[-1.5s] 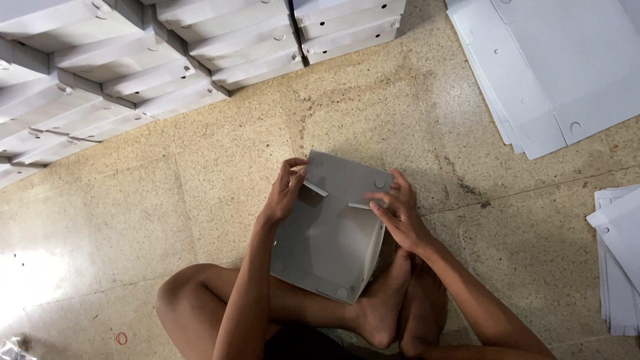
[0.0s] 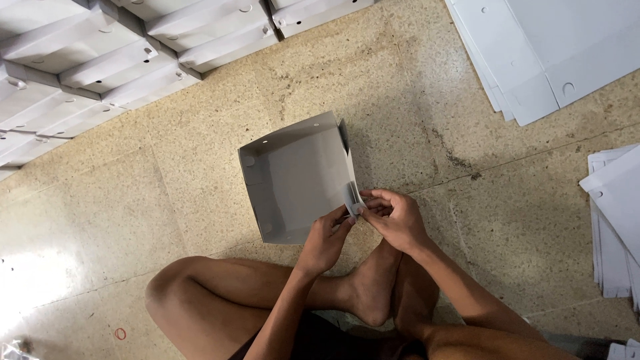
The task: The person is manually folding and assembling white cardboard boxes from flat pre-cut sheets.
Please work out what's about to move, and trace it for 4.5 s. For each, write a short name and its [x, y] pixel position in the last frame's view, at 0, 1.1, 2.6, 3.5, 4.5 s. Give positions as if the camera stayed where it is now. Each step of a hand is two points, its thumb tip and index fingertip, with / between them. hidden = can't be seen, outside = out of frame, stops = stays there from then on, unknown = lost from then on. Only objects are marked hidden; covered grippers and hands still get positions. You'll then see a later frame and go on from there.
deep cardboard box base: [298, 180] [291, 184] [307, 212] [307, 220] [321, 154]
left hand: [349, 218]/[351, 200] [351, 210]/[347, 196] [348, 189]/[360, 178] [370, 192]/[360, 178] [304, 204]/[284, 172]
right hand: [360, 211]/[361, 194] [359, 221]/[350, 208] [368, 183]/[371, 176] [375, 201]/[356, 196] [352, 215]/[356, 168]

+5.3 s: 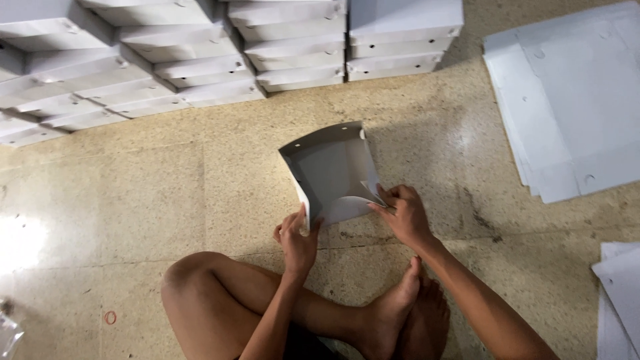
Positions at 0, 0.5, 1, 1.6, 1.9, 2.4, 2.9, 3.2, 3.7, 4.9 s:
deep cardboard box base: [332, 175] [296, 173] [283, 166] [266, 156] stops
shallow cardboard box lid: [622, 288] [622, 288] [629, 295] outside [532, 185] [392, 211] [383, 191] [369, 193] [366, 190] [352, 187]
left hand: [322, 221]/[304, 204] [328, 234]/[320, 231] [405, 304]/[390, 285] [474, 250]/[485, 228] [452, 265]/[447, 217] [389, 271]/[393, 259] [400, 247]/[409, 240] [408, 253]/[408, 238] [403, 249]/[411, 240] [403, 246]/[402, 237]
right hand: [374, 208]/[378, 190] [515, 259]/[522, 233] [611, 296]/outside outside outside [440, 250]/[437, 242] [410, 252]/[414, 236] stops

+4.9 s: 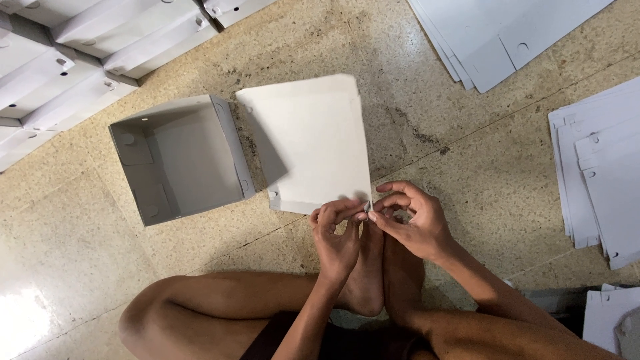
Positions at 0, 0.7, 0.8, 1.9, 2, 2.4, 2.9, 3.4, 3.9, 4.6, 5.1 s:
shallow cardboard box lid: [308, 146] [311, 159] [312, 161] [334, 228] [333, 229] [332, 231] [330, 229] [331, 163] [348, 125] [339, 122] [348, 134]
left hand: [365, 210]/[360, 201] [364, 214]/[366, 203] [364, 218]/[369, 204] [375, 181]/[371, 167] [376, 184]/[369, 168] [372, 186]/[368, 175] [375, 184]/[370, 179] [398, 185]/[397, 167] [319, 198]/[318, 196] [324, 185]/[303, 173] [309, 188]/[301, 181]
right hand: [375, 215]/[377, 191] [373, 221]/[369, 212] [372, 222]/[370, 214] [392, 183]/[389, 183] [388, 185]/[387, 183] [386, 186]/[385, 185] [381, 212]/[375, 183] [411, 186]/[407, 172] [403, 172]/[405, 169] [394, 171]/[400, 159] [412, 168]/[417, 156]

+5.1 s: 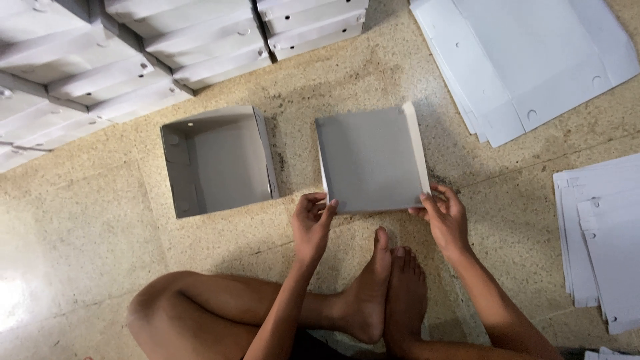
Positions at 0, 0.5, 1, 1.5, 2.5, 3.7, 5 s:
shallow cardboard box lid: [372, 160] [357, 233] [354, 253] [359, 262] [362, 283] outside [399, 210]
left hand: [330, 203]/[322, 196] [287, 207]/[277, 174] [286, 221]/[282, 180] [297, 202]/[291, 188] [338, 219]/[340, 212] outside [320, 166]/[325, 153]
right hand: [426, 198]/[430, 189] [422, 226]/[427, 178] [427, 217]/[422, 183] [420, 213]/[405, 210] [353, 209]/[355, 215] outside [448, 136]/[430, 127]

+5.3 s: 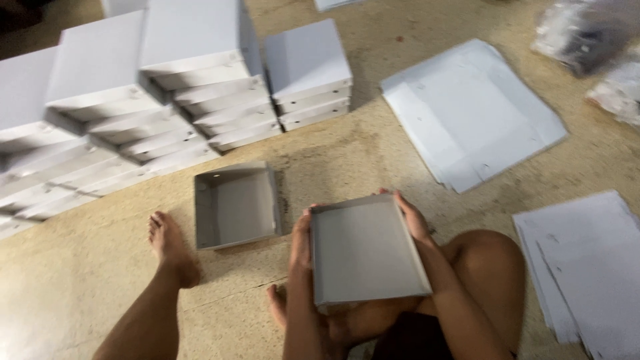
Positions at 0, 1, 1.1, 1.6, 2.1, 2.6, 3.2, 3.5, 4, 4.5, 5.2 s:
shallow cardboard box lid: [367, 250] [371, 204] [371, 205] [360, 206] [358, 204] [348, 205] [362, 237] [342, 254] [349, 259] stops
left hand: [307, 211]/[314, 206] [401, 251]/[398, 233] [403, 250]/[398, 236] [396, 246]/[394, 240] [392, 240]/[395, 240] [386, 240]/[387, 242] [392, 278]/[392, 279] [377, 217]/[373, 218] [387, 233]/[390, 234] stops
right hand: [391, 193]/[377, 190] [413, 230]/[416, 224] [411, 235]/[415, 230] [400, 239]/[400, 239] [400, 236]/[398, 236] [393, 242]/[394, 237] [402, 226]/[407, 211] [391, 245]/[393, 227] [398, 234]/[398, 231] [393, 236]/[393, 233] [392, 238]/[391, 233]

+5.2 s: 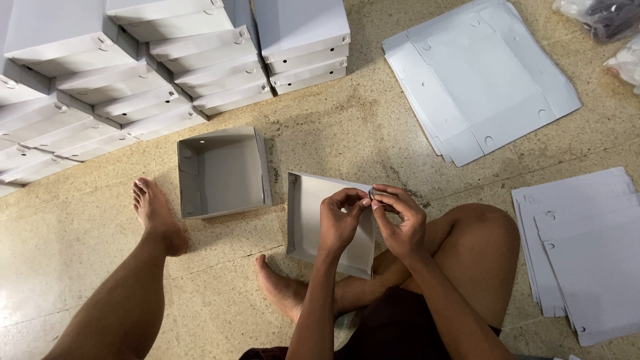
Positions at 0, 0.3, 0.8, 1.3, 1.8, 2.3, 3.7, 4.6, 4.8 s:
left hand: [370, 200]/[369, 198] [371, 198]/[371, 198] [374, 200]/[375, 200] [370, 199]/[372, 198] [369, 197]/[370, 198] [372, 201]/[372, 200] [378, 198]/[374, 197] [370, 196]/[362, 191] [369, 197]/[365, 184]

